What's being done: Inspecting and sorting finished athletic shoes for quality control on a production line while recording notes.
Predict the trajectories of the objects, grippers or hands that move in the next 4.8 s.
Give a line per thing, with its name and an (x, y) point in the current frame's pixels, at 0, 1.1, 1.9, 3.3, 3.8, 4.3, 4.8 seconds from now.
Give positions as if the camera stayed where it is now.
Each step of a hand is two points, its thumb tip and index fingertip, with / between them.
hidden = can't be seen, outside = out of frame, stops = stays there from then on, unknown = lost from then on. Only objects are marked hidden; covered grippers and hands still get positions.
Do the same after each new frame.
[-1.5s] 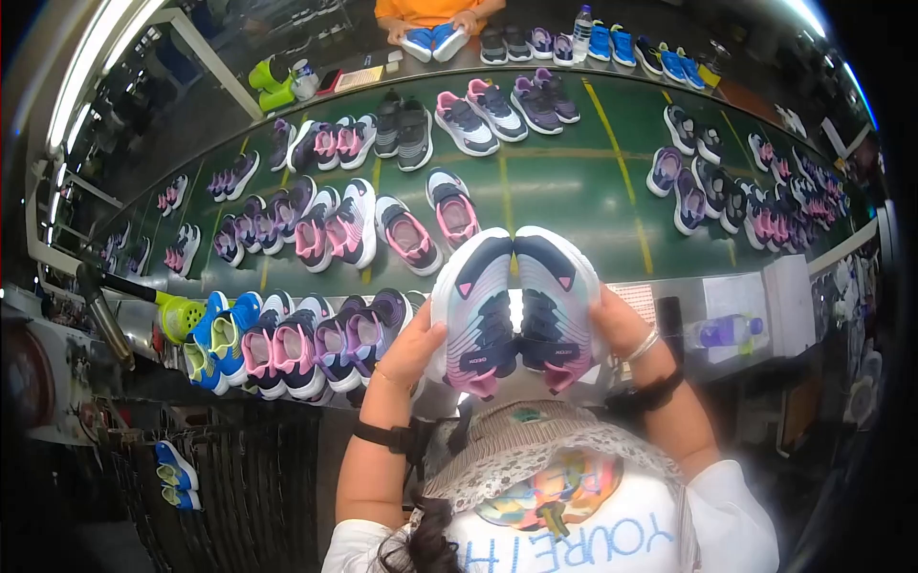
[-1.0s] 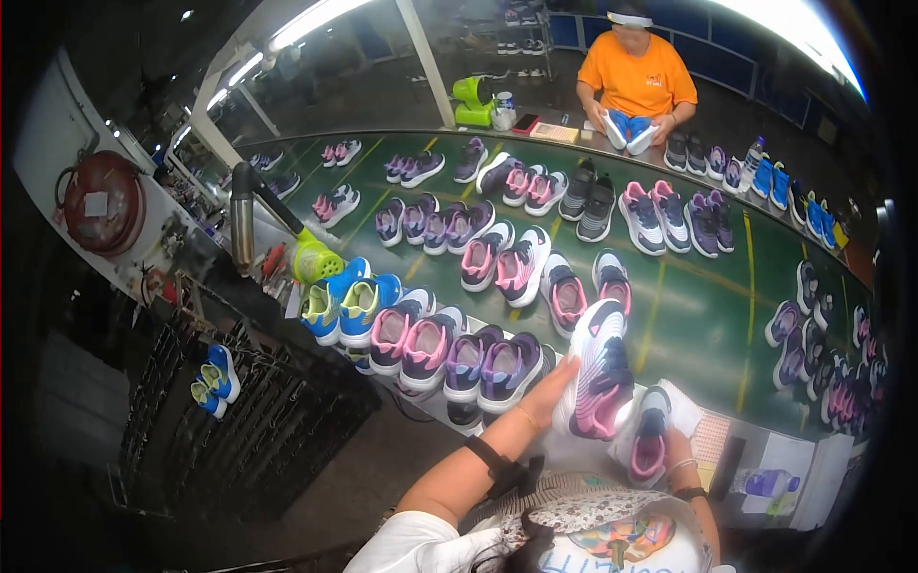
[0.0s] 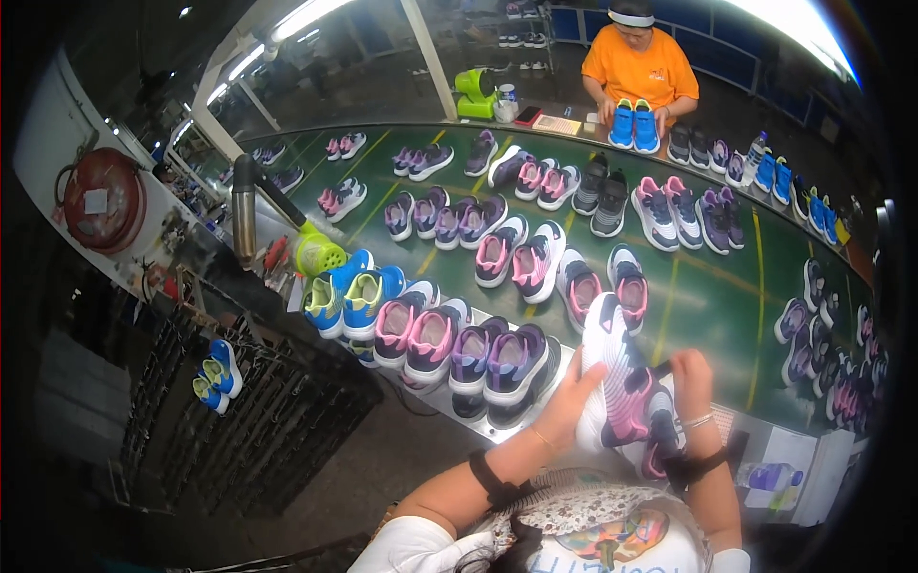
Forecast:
white, navy and pink sneaker: (614, 372) (570, 365) (541, 346) (547, 324) (543, 349) (557, 364) (673, 349)
white, navy and pink sneaker: (661, 434) hidden hidden hidden (603, 407) (625, 382) (710, 345)
left hand: (600, 367)/(593, 346) (547, 329)/(599, 344) (520, 316)/(559, 325) (528, 314)/(529, 289) (528, 308)/(555, 314) (548, 320)/(579, 327) (591, 319)/(589, 317)
right hand: (681, 360)/(682, 360) (619, 317)/(610, 321) (590, 362)/(580, 337) (588, 344)/(593, 330) (591, 453)/(595, 438) (597, 405)/(614, 361) (684, 373)/(699, 346)

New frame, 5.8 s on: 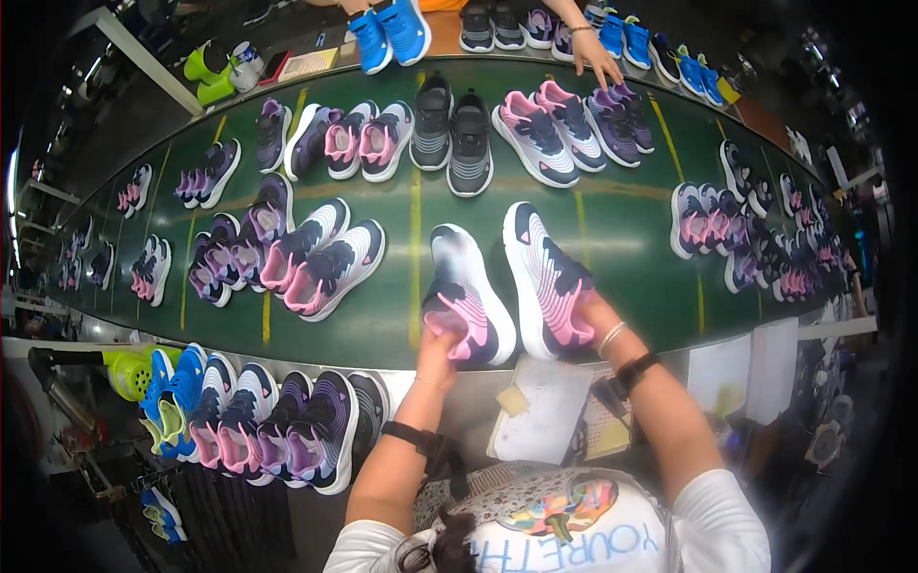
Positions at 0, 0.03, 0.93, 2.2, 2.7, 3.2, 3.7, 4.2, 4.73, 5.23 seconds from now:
white, navy and pink sneaker: (468, 294) (468, 300) (432, 414) (390, 415) (403, 412) (450, 415) (464, 406) (676, 219) stops
white, navy and pink sneaker: (545, 281) (549, 287) (526, 431) (528, 408) (494, 404) (554, 404) (508, 384) (705, 221) (696, 225) (696, 225)
pair of blue and lime sneakers: (389, 34) (389, 34) (389, 34) (389, 34) (389, 34) (389, 34) (389, 34) (389, 34) (316, 243) outside
left hand: (456, 336)/(447, 305) (456, 339)/(451, 308) (365, 409)/(434, 392) (365, 393)/(402, 385) (391, 401)/(417, 379) (391, 414)/(452, 391) (433, 405)/(486, 388) (393, 244)/(374, 229) (367, 242)/(350, 188) (318, 403)/(328, 397)
right hand: (565, 306)/(558, 281) (567, 311)/(558, 288) (580, 423)/(520, 399) (564, 388)/(522, 377) (536, 376)/(481, 369) (602, 421)/(612, 384) (524, 492)/(509, 439) (687, 283)/(699, 238) (494, 417)/(498, 377) (487, 405)/(509, 360)

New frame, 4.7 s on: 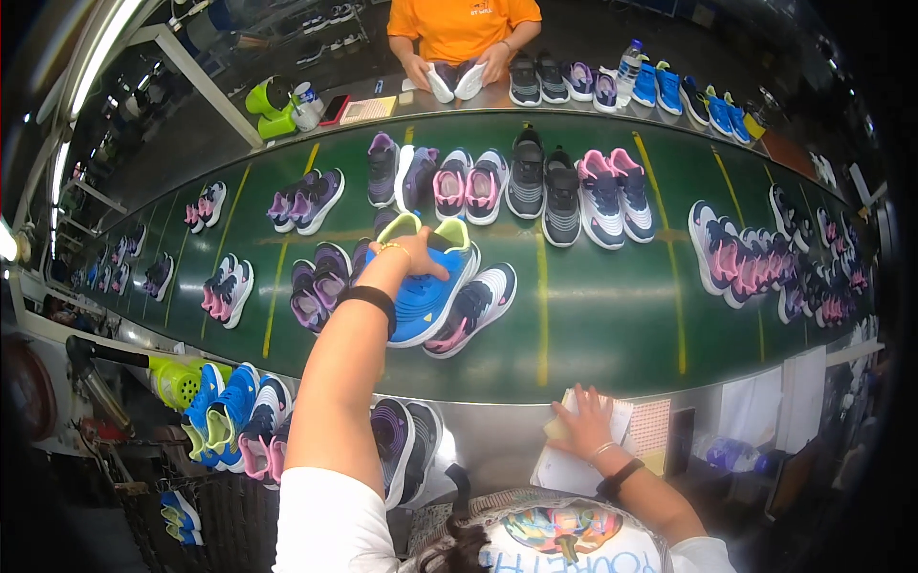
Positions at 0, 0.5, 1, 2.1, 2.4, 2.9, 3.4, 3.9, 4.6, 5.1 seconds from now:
pair of blue and lime sneakers: (423, 279) (464, 410) (480, 479) (546, 437) (324, 571) (152, 544) (132, 496) (120, 491) stops
black and purple sneaker: hidden hidden hidden (415, 303) (415, 303) (415, 303) (415, 303) (415, 303) (429, 262) (426, 285)
black and purple sneaker: hidden hidden hidden (440, 269) (440, 269) (440, 269) (440, 269) (440, 269) (459, 236) (469, 266)
left hand: (445, 282)/(426, 232) (407, 421)/(426, 412) (405, 479)/(411, 499) (584, 458)/(571, 434) (472, 544)/(420, 520) (188, 538)/(171, 541) (152, 500)/(133, 497) (267, 469)/(262, 473) (485, 269)/(464, 262) (478, 302)/(460, 295)
right hand: (550, 443)/(555, 406) (548, 429)/(569, 388) (586, 442)/(539, 410) (602, 410)/(605, 378) (610, 347)/(596, 320) (553, 349)/(564, 307) (555, 424)/(572, 386) (578, 427)/(588, 401) (527, 390)/(533, 361) (518, 383)/(525, 357)

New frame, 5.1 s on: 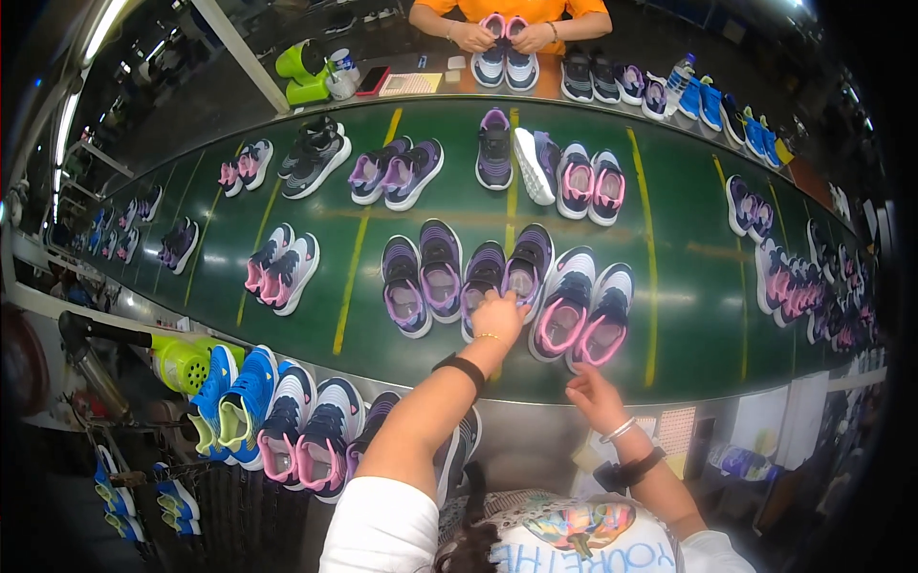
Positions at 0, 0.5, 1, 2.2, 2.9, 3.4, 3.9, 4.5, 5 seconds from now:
white, navy and pink sneaker: (564, 302) (564, 302) (572, 324) (543, 496) (531, 463) (528, 462) (576, 446) (741, 245) (741, 245)
white, navy and pink sneaker: (602, 317) (601, 315) (620, 339) (620, 451) (605, 426) (584, 428) (614, 427) (772, 277) (772, 277)
black and purple sneaker: (374, 444) (374, 444) (374, 444) (374, 444) (374, 444) (374, 444) (374, 444) (374, 444) (366, 424)
black and purple sneaker: (422, 456) (422, 456) (422, 456) (422, 456) (422, 456) (422, 456) (422, 456) (422, 456) (401, 453)
black and purple sneaker: (483, 286) (392, 292) stops
black and purple sneaker: (528, 269) (482, 233) stops
left hand: (524, 305)/(503, 296) (466, 300)/(456, 270) (538, 345)/(545, 312) (483, 464)/(510, 427) (487, 420)/(524, 409) (478, 421)/(510, 399) (521, 413)/(546, 396) (350, 468)/(352, 461) (341, 434)/(343, 407)
right hand: (567, 393)/(574, 367) (607, 353)/(626, 335) (624, 368)/(621, 342) (645, 458)/(634, 412) (630, 408)/(600, 399) (618, 412)/(601, 391) (582, 471)/(583, 424) (640, 384)/(651, 339) (423, 445)/(432, 414)

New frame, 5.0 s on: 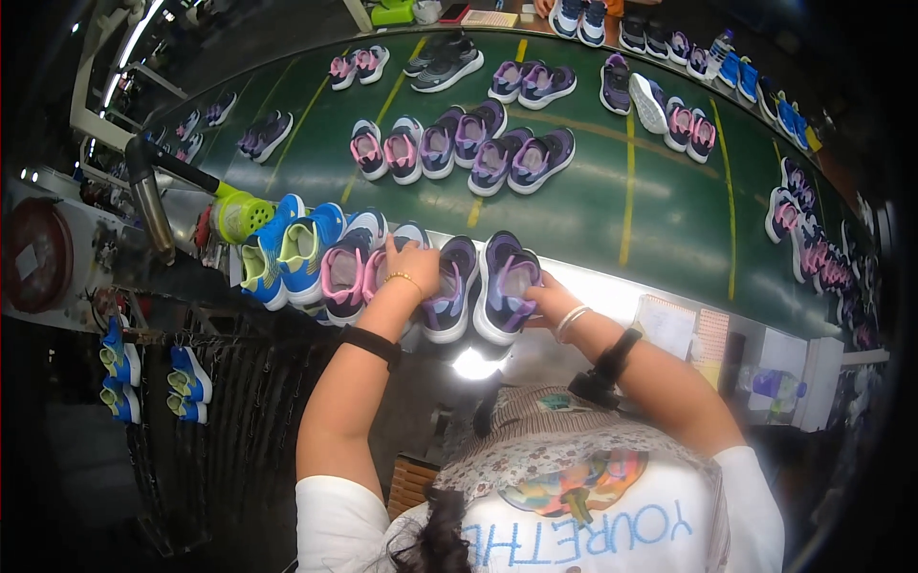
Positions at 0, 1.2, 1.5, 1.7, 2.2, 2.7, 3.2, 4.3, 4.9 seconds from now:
black and purple sneaker: (449, 289) (614, 253) (603, 282) (609, 288) (615, 291) (589, 270) (585, 264) (619, 299) (648, 272)
black and purple sneaker: (506, 286) (700, 281) (713, 325) (708, 328) (674, 325) (664, 311) (642, 287) (662, 258) (674, 267)
left hand: (430, 286)/(434, 262) (616, 293)/(621, 261) (597, 301)/(620, 304) (614, 289)/(634, 301) (638, 292)/(633, 262) (607, 258)/(619, 244) (599, 254)/(629, 256) (644, 256)/(650, 255) (598, 219)/(598, 219)
right hand: (519, 294)/(523, 275) (721, 328)/(714, 284) (741, 329)/(715, 314) (740, 330)/(715, 318) (718, 337)/(706, 309) (708, 309)/(688, 291) (694, 283)/(668, 267) (745, 320)/(692, 278) (713, 300)/(692, 269)

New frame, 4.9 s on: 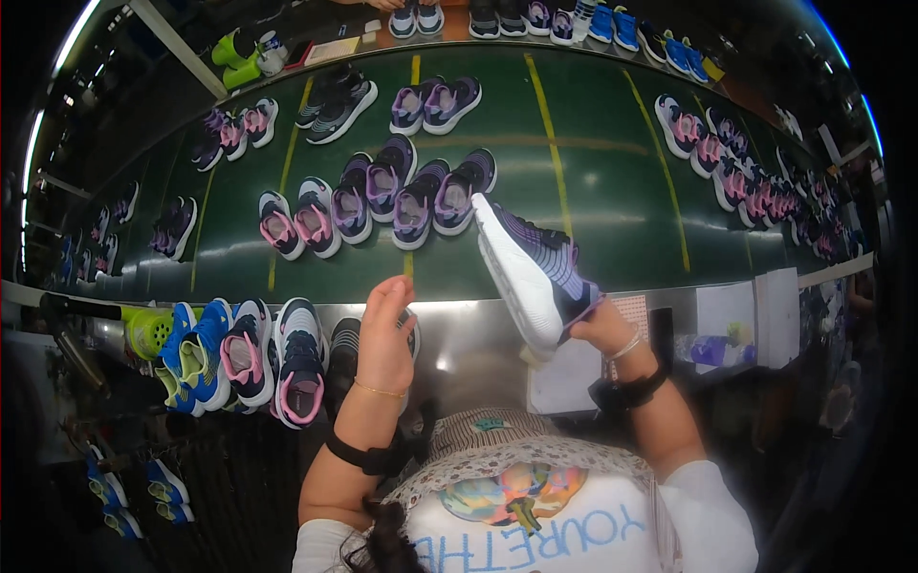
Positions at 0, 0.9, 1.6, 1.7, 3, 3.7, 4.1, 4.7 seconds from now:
black and purple sneaker: (528, 275) (682, 156) stops
black and purple sneaker: (559, 258) (717, 190) stops
black and purple sneaker: (419, 203) (440, 192) (483, 250) (483, 256) (527, 328) (516, 325) (508, 315) (500, 320)
black and purple sneaker: (463, 189) (484, 181) (553, 247) (554, 252) (605, 299) (609, 293) (580, 298) (570, 302)
left hand: (393, 283)/(402, 277) (433, 216)/(422, 207) (464, 301)/(476, 273) (464, 308)/(477, 279) (496, 336)/(489, 280) (466, 308)/(490, 271) (468, 301)/(506, 285) (462, 311)/(499, 296)
right hand: (578, 324)/(553, 283) (493, 201)/(507, 181) (569, 286)/(551, 259) (572, 292)/(554, 264) (645, 314)/(633, 266) (646, 291)/(613, 267) (606, 286)/(572, 285) (607, 286)/(564, 285)

